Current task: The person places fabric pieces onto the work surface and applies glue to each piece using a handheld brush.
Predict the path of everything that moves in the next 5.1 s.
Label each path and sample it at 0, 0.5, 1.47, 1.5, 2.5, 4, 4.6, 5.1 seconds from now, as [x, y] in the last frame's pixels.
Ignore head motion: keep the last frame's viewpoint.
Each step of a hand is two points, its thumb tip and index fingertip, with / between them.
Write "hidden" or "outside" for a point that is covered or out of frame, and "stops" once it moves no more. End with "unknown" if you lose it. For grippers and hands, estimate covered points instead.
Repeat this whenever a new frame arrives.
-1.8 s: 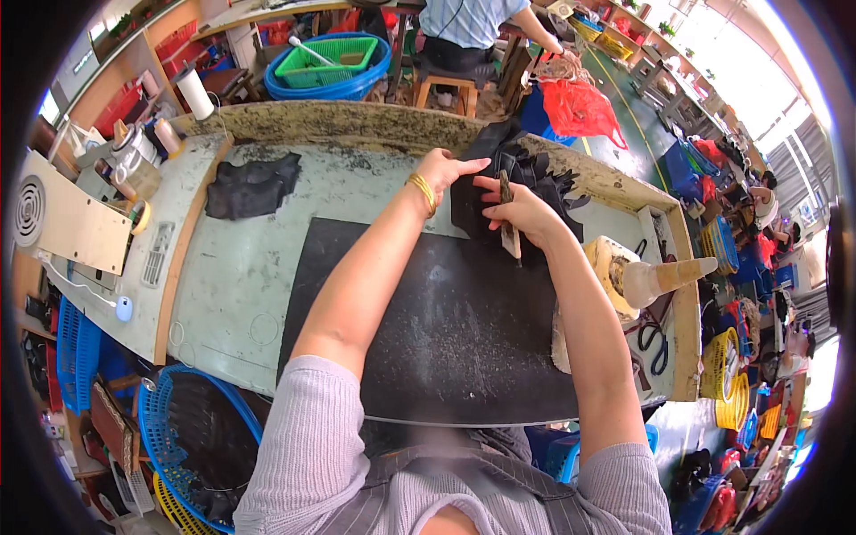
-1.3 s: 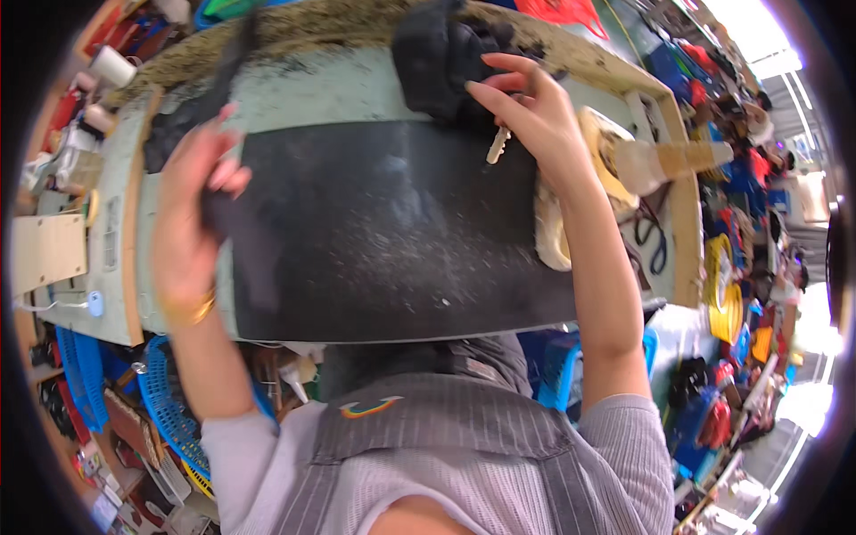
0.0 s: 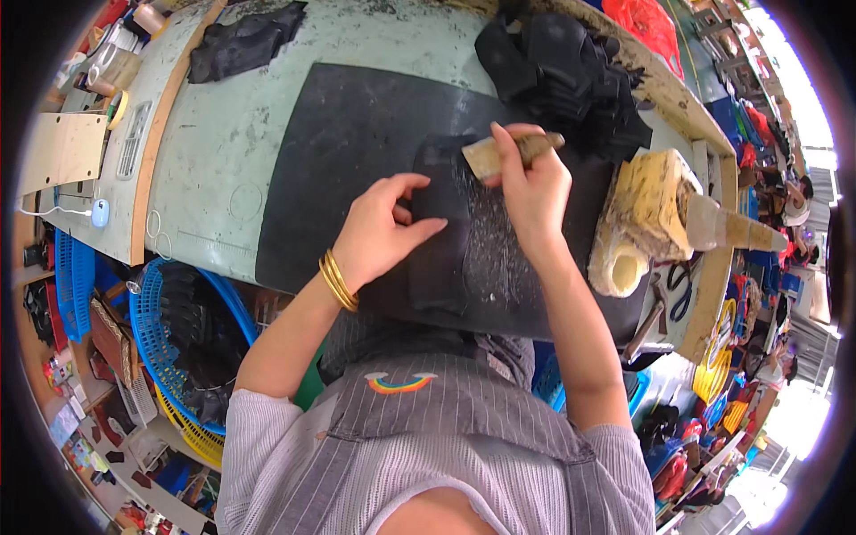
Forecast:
wooden glue brush: [508, 152] [550, 281] [506, 238] [511, 248] [469, 212] [480, 295] [508, 137] [444, 41]
black fabric piece: [441, 225] [475, 260] [456, 215] [454, 213] [439, 218] [452, 264] [442, 246] [215, 71]
black fabric piece: hidden [453, 37] [453, 37] [453, 37] [453, 37] [453, 37] [453, 37] [483, 16]
left hand: [435, 228]/[425, 185] [453, 245]/[458, 206] [429, 207]/[417, 169] [429, 207]/[415, 165] [419, 184]/[423, 186] [422, 262]/[434, 249] [398, 233]/[406, 231] [226, 90]/[216, 97]
right hand: [497, 135]/[499, 148] [551, 270]/[544, 265] [492, 239]/[497, 239] [494, 250]/[500, 249] [450, 215]/[452, 210] [468, 303]/[470, 289] [503, 122]/[505, 124] [441, 44]/[464, 51]

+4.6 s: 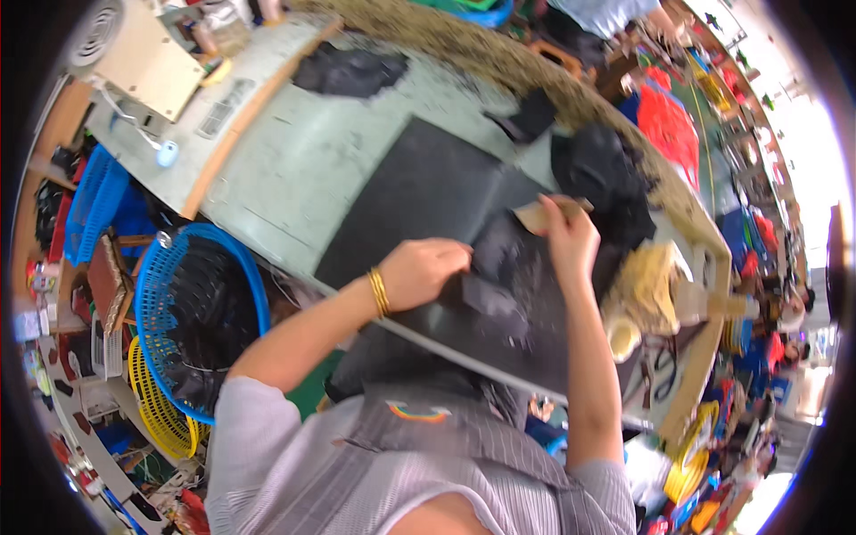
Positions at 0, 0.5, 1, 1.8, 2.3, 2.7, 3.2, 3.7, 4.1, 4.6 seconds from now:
wooden glue brush: [548, 213] [515, 126] [598, 339] [511, 183] [655, 331] [642, 347] [567, 244] [553, 290] [565, 313] [519, 274]
black fabric piece: [498, 274] [351, 84] [351, 84] [351, 84] hidden hidden hidden hidden hidden hidden
black fabric piece: hidden hidden [582, 159] [497, 136] [471, 217] [538, 284] [526, 266] [524, 278] [522, 279] [509, 272]
black fabric piece: [526, 118] [549, 112] [534, 122] [510, 138] [483, 167] stops
left hand: [451, 267]/[458, 266] [335, 103]/[321, 105] [537, 140]/[540, 130] [470, 136]/[471, 118] [426, 240]/[429, 176] [505, 261]/[499, 225] [495, 280]/[498, 244] [487, 276]/[488, 239] [486, 243]/[479, 237] [488, 246]/[483, 247]
right hand: [548, 200]/[548, 203] [512, 128]/[528, 138] [595, 305]/[588, 307] [497, 159]/[494, 166] [652, 319]/[653, 316] [656, 328]/[647, 324] [565, 229]/[561, 237] [549, 278]/[547, 281] [560, 300]/[557, 304] [509, 281]/[516, 273]

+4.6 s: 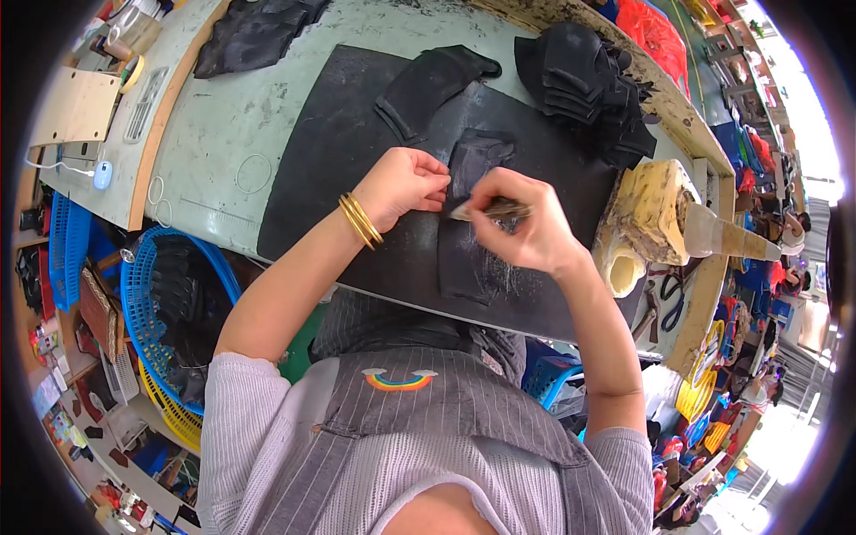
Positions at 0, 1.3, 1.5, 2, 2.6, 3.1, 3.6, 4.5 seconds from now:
wooden glue brush: [490, 210] [498, 195] [493, 245] [506, 191] [592, 195] [664, 285] [599, 240] [519, 230]
black fabric piece: [471, 214] [490, 225] [482, 240] [439, 267] [211, 64] [242, 53] [242, 53] hidden
black fabric piece: [431, 88] [431, 88] [431, 88] [431, 88] [431, 88] [445, 80] [464, 222] [463, 219]
left hand: [451, 176]/[448, 178] [429, 252]/[444, 242] [424, 256]/[440, 244] [396, 245]/[417, 237] [196, 94]/[189, 94] [459, 41]/[446, 33] [453, 213]/[454, 163] [452, 223]/[428, 167]
right hand: [478, 219]/[486, 208] [487, 175]/[487, 179] [475, 241]/[477, 239] [506, 177]/[501, 175] [604, 182]/[594, 180] [677, 273]/[670, 269] [618, 219]/[603, 214] [506, 224]/[509, 226]

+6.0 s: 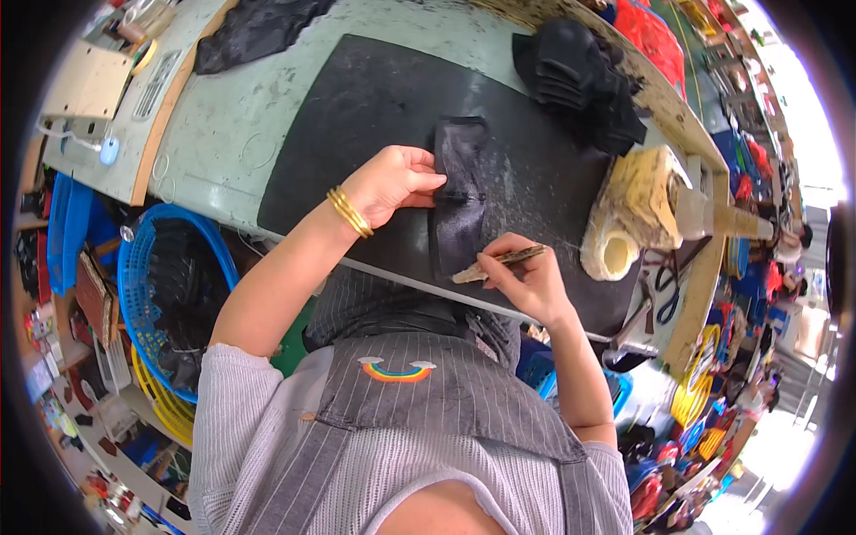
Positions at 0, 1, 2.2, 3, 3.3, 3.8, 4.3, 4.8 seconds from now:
wooden glue brush: [498, 263] [470, 218] [592, 119] [571, 103] [589, 105] [664, 286] [582, 219] [500, 150]
black fabric piece: [459, 198] [436, 181] [232, 47] [232, 47] [232, 47] hidden hidden hidden
black fabric piece: hidden hidden [567, 51] [554, 48] [527, 110] [496, 133] [437, 185] [435, 179]
left hand: [450, 177]/[448, 175] [410, 215]/[419, 202] [334, 14]/[321, 3] [558, 32]/[543, 33] [502, 74]/[488, 67] [425, 154]/[432, 106] [419, 169]/[410, 145] [431, 187]/[417, 152]
right hand: [481, 263]/[485, 262] [456, 215]/[460, 212] [585, 81]/[599, 88] [562, 76]/[574, 62] [579, 88]/[576, 92] [664, 272]/[664, 267] [594, 196]/[583, 195] [489, 126]/[494, 134]

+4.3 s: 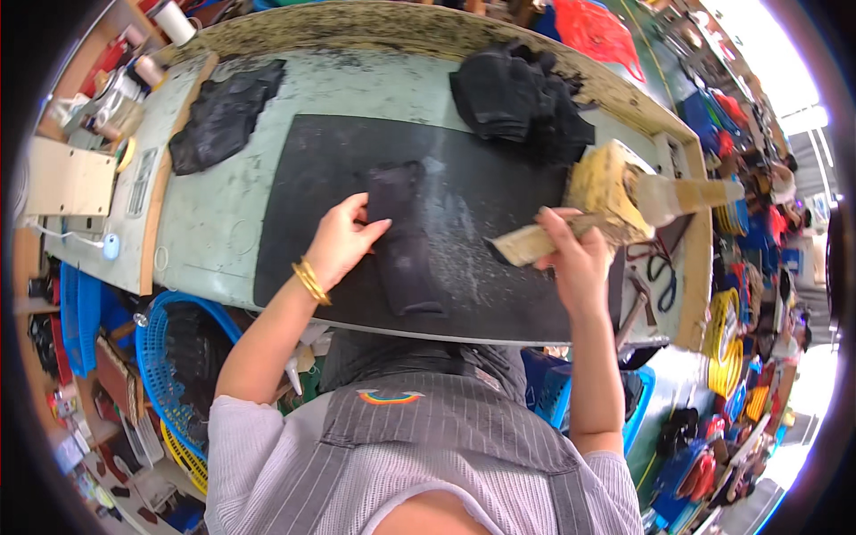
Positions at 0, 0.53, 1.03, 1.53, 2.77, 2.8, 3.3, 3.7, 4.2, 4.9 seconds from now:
wooden glue brush: [546, 238] [455, 191] [461, 215] [465, 255] [580, 264] [612, 268] [423, 178] [443, 279] [440, 168] [509, 88]
black fabric piece: [404, 238] [400, 235] [400, 236] [401, 236] [397, 194] [386, 162] [415, 241] [399, 273] [407, 261] [209, 147]
left hand: [388, 225]/[377, 204] [400, 240]/[382, 210] [395, 237]/[378, 208] [377, 209]/[374, 208] [369, 200]/[367, 186] [356, 188]/[352, 171] [378, 270]/[391, 255] [377, 281]/[390, 266] [361, 266]/[373, 258] [407, 82]/[404, 80]
right hand: [551, 213]/[543, 213] [440, 172]/[447, 177] [450, 211]/[449, 215] [449, 247]/[450, 246] [571, 260]/[566, 258] [615, 251]/[606, 251] [407, 166]/[412, 174] [428, 281]/[427, 277] [431, 158]/[438, 157] [500, 103]/[526, 98]

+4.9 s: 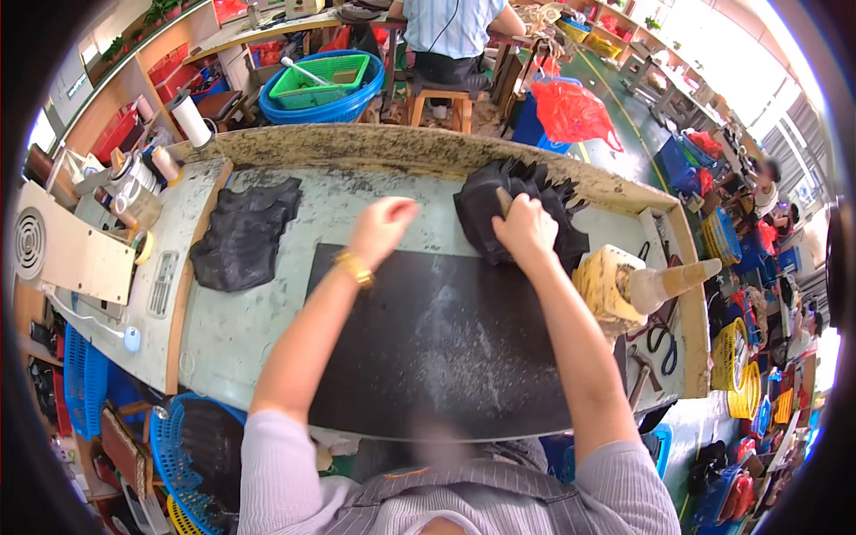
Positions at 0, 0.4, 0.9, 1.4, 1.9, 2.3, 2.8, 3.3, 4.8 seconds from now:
wooden glue brush: [506, 203] [514, 225] [634, 324] [604, 352] [463, 301] [485, 335] [502, 384] [448, 325] [453, 293]
black fabric piece: [484, 207] [475, 198] [392, 374] [443, 358] [433, 351] [434, 359] [433, 354] [434, 358] [449, 353]
left hand: [415, 209]/[411, 204] [467, 181]/[456, 187] [374, 406]/[373, 360] [437, 356]/[434, 333] [427, 345]/[392, 305] [424, 366]/[399, 332] [419, 351]/[399, 333] [406, 343]/[411, 345] [414, 386]/[427, 371]
right hand: [499, 219]/[521, 210] [491, 221]/[506, 214] [601, 322]/[608, 315] [608, 332]/[600, 332] [453, 297]/[456, 301] [471, 324]/[473, 329] [491, 390]/[492, 385] [432, 331]/[438, 329] [442, 286]/[445, 293]

